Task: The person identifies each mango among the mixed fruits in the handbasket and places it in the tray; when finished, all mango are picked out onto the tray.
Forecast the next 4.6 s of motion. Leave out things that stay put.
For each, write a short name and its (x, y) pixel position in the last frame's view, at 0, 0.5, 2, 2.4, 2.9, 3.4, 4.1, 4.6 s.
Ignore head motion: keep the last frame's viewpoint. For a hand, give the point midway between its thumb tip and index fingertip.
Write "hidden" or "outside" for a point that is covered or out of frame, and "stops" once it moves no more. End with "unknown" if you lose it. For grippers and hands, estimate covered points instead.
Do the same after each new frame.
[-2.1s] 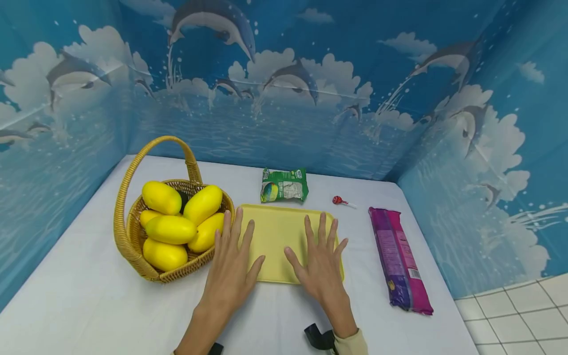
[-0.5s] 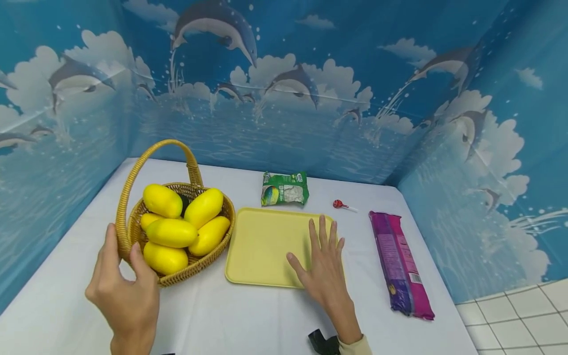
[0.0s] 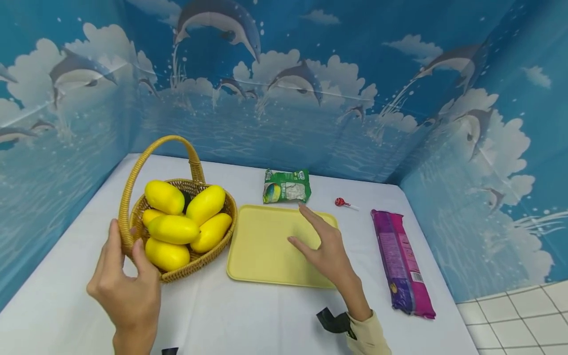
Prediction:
yellow mango: (174, 229) (174, 229) (174, 230) (174, 229) (178, 224) (198, 219) (237, 209) (253, 207)
right hand: (303, 223) (258, 215) (185, 230) (187, 229) (193, 225) (215, 219) (257, 206) (273, 204)

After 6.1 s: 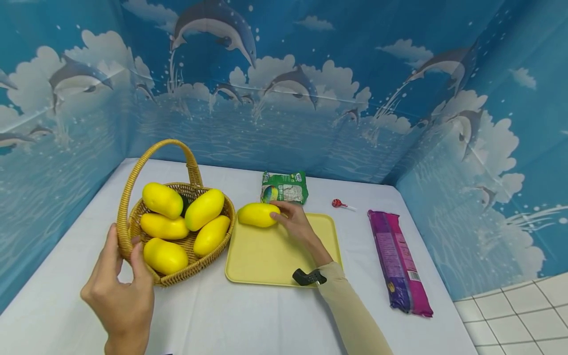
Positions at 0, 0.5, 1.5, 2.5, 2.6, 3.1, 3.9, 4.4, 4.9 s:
right hand: (279, 208) (280, 207) (281, 198) (239, 192) (235, 193) (219, 194) (218, 202) (218, 208) (222, 207)

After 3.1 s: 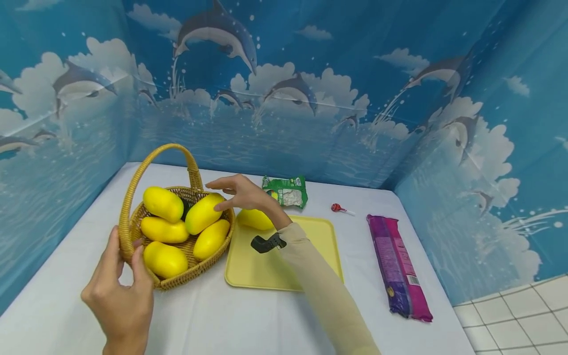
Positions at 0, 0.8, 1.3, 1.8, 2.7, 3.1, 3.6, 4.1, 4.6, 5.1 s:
yellow mango: (204, 213) (204, 215) (205, 217) (208, 215) (219, 214) (230, 218) (246, 222) (255, 230) (259, 236) (258, 237)
right hand: (219, 197) (219, 206) (218, 211) (222, 211) (238, 211) (249, 217) (263, 222) (273, 231) (275, 236) (273, 239)

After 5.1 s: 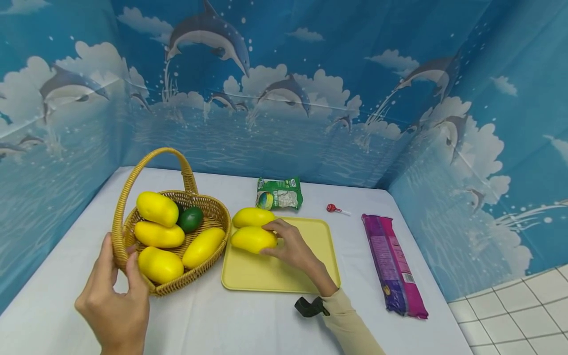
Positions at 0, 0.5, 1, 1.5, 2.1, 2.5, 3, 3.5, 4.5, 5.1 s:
yellow mango: (254, 240) (253, 241) (251, 241) (250, 241) (247, 246) (238, 249) stops
right hand: (269, 241) (268, 242) (268, 241) (267, 242) (266, 240) (247, 229) (210, 217) (184, 205) (169, 210) (179, 211)

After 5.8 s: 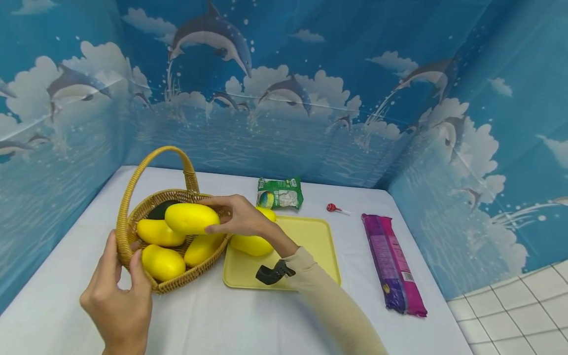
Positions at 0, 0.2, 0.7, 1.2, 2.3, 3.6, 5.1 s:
yellow mango: (192, 218) (202, 222) (221, 233) (233, 249) (250, 266) (252, 269) (246, 272)
right hand: (211, 216) (221, 218) (242, 230) (256, 247) (271, 266) (273, 270) (226, 221)

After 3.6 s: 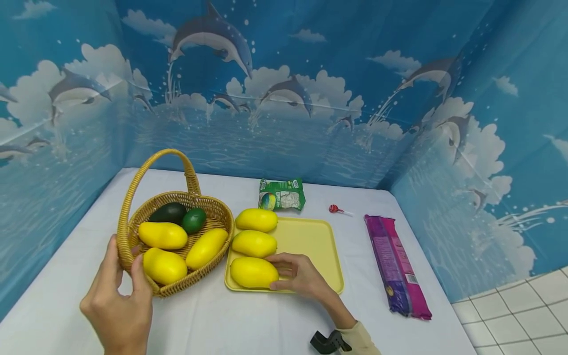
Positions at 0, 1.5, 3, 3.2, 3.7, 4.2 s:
right hand: (276, 273) (227, 224) (177, 234) (177, 235) (174, 232) (178, 225)

